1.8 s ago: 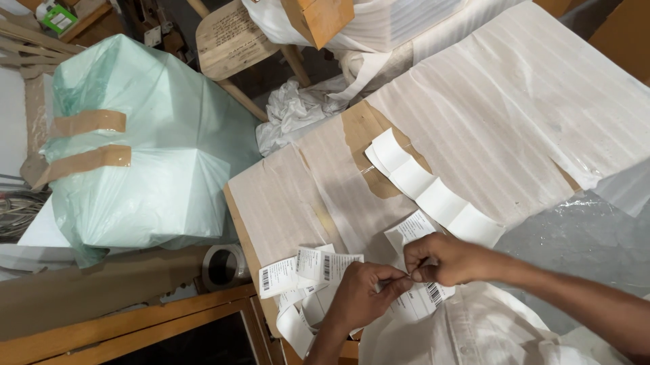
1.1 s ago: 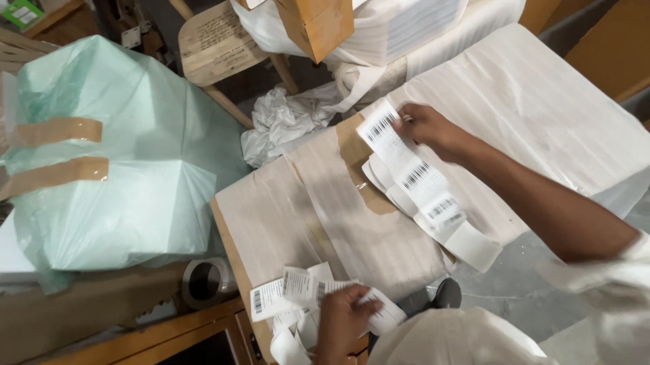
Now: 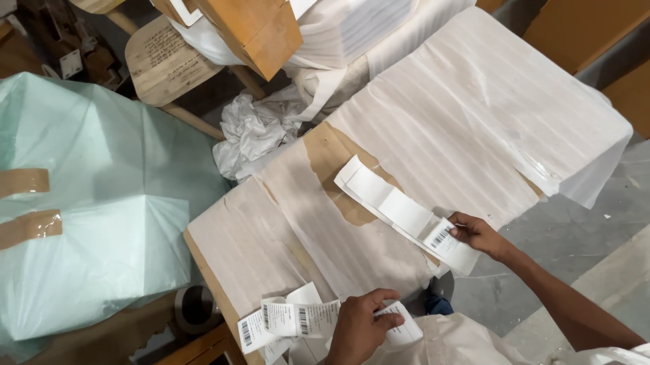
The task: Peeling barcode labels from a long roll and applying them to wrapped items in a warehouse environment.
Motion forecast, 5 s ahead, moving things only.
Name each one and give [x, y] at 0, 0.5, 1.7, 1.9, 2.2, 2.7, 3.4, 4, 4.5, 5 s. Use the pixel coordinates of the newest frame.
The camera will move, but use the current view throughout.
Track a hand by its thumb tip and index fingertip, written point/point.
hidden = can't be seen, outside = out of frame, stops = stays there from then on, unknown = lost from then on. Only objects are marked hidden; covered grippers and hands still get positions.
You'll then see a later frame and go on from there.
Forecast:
long strip of barcode labels: [300, 319] [297, 324] [408, 266] [452, 244] [474, 230] [466, 254] [468, 247] [323, 351] [313, 341] [319, 334]
short strip of barcode labels: [401, 208] [390, 200] [409, 221] stops
left hand: [401, 320]/[397, 297] [389, 324]/[381, 304] [401, 300]/[396, 278] [416, 311]/[417, 290] [411, 319]/[415, 299] [410, 326]/[409, 314] [410, 325]/[400, 325] [432, 351]/[420, 341] [418, 335]/[411, 333] [424, 329]/[419, 327]
right hand: [451, 232]/[443, 227] [412, 243]/[415, 201] [490, 166]/[493, 165] [563, 88]/[565, 89] [618, 54]/[618, 56] outside/[648, 36] [625, 58]/[621, 60] [436, 333]/[408, 308] [419, 324]/[417, 318] [427, 315]/[428, 317]

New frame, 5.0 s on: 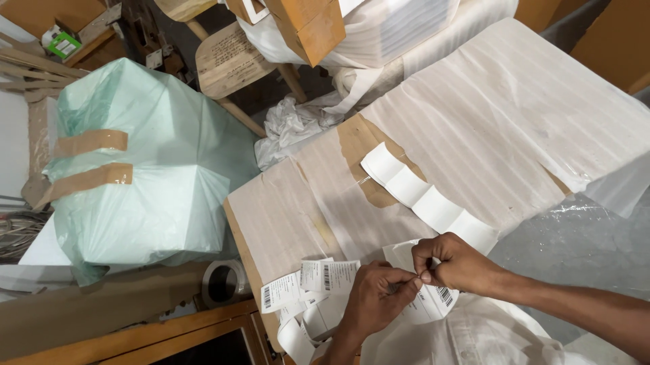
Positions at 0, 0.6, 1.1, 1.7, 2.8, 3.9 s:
long strip of barcode labels: [327, 282] [304, 278] [311, 296] [306, 268] [315, 283] [426, 223]
short strip of barcode labels: [432, 289] [425, 249] [373, 148] [392, 167] [406, 181] [439, 180]
left hand: [421, 283]/[418, 284] [381, 283]/[378, 273] [396, 313]/[402, 303] [398, 269]/[395, 256] [405, 289]/[398, 278] [417, 256]/[415, 235]
right hand: [427, 278]/[428, 279] [432, 247]/[429, 242] [341, 104]/[344, 105] [443, 186]/[444, 185] [428, 221]/[432, 190] [505, 138]/[505, 137]

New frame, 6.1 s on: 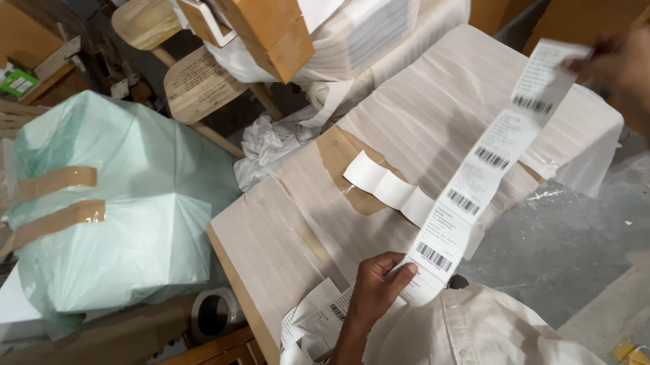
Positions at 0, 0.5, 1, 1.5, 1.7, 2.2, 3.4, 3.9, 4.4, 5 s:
long strip of barcode labels: [452, 223] [321, 310] [327, 308] [329, 293] [330, 291] [313, 293] [324, 275] [332, 274] [325, 277] [328, 277]
short strip of barcode labels: hidden [461, 221] [481, 228] [474, 229] [480, 232] [462, 268] [410, 193] [409, 196] [393, 185] [410, 192]
left hand: [413, 266]/[417, 262] [427, 286]/[426, 281] [427, 277]/[422, 278] [424, 279]/[420, 283] [426, 276]/[422, 279] [394, 278]/[388, 275] [395, 272]/[389, 267] [404, 281]/[395, 273] [392, 290]/[384, 283] [387, 242]/[380, 242]

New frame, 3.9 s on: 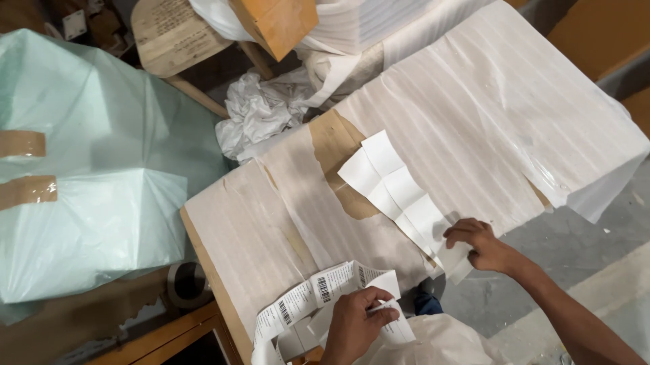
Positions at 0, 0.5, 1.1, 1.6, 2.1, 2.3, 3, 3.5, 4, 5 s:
long strip of barcode labels: [320, 292] [312, 293] [316, 300] [476, 243] [522, 221] [533, 222] [499, 240] [345, 345] [344, 349] [349, 358]
short strip of barcode labels: [411, 201] [397, 187] [418, 208] stops
short strip of barcode labels: hidden hidden hidden hidden hidden hidden hidden [490, 336] [481, 342] [490, 359]
left hand: [399, 313]/[389, 299] [384, 320]/[376, 307] [388, 274]/[379, 271] [436, 303]/[434, 284] [421, 314]/[421, 302] [418, 315]/[418, 304] [419, 310]/[416, 317] [450, 326]/[444, 317] [455, 325]/[449, 325] [462, 335]/[455, 335]
right hand: [477, 252]/[450, 243] [389, 222]/[416, 185] [401, 274]/[389, 253] [586, 135]/[592, 127] outside outside outside [452, 325]/[439, 309] [466, 309]/[455, 310] [475, 320]/[463, 321]

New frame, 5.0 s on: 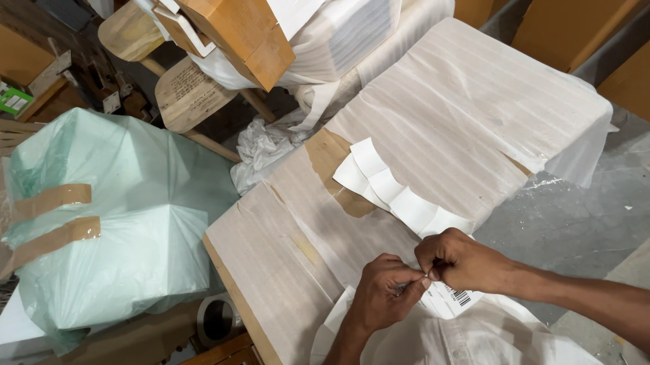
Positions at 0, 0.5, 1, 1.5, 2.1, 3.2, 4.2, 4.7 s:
long strip of barcode labels: [337, 319] [335, 319] [369, 280] [379, 296] [380, 282] [411, 230] [455, 140] [479, 147]
short strip of barcode labels: [459, 299] [465, 300] [446, 233] [355, 131] [379, 179] [400, 190] stops
left hand: [429, 281]/[425, 283] [428, 288]/[425, 282] [369, 271]/[365, 259] [376, 295]/[373, 286] [380, 273]/[374, 262] [414, 263]/[407, 246] [401, 274]/[400, 267] [406, 261]/[412, 267]
right hand: [445, 271]/[434, 273] [442, 276]/[440, 275] [427, 222]/[430, 221] [319, 77]/[322, 70] [421, 200]/[422, 202] [428, 195]/[426, 186] unknown

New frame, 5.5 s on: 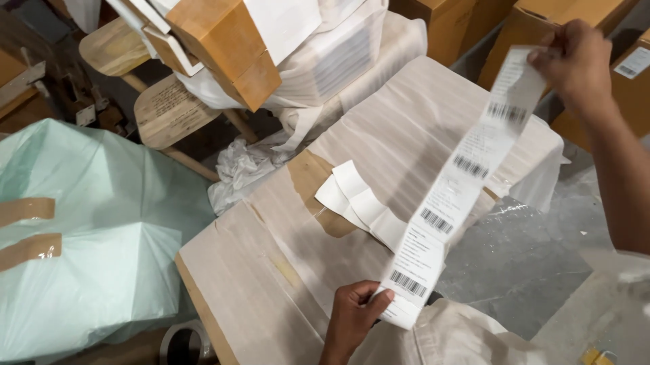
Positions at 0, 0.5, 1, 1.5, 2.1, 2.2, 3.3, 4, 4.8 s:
long strip of barcode labels: [449, 201] [423, 319] [419, 311] [425, 323] [429, 316] [429, 315] [358, 306] [356, 329] [379, 304]
short strip of barcode labels: hidden [456, 307] [454, 296] [458, 308] [456, 305] [453, 304] [439, 251] [312, 95] [393, 213]
left hand: [391, 295]/[394, 297] [423, 305]/[417, 300] [419, 286]/[417, 284] [412, 293]/[409, 293] [416, 289]/[411, 291] [415, 289]/[411, 290] [356, 289]/[353, 286] [343, 315]/[343, 316] [377, 290]/[372, 281]
right hand: [537, 60]/[547, 55] [425, 303]/[413, 289] [424, 284]/[423, 280] [430, 282]/[422, 283] [433, 284]/[431, 282] [434, 285]/[432, 283] [425, 230]/[433, 232] [305, 69]/[314, 70] [431, 243]/[430, 249]

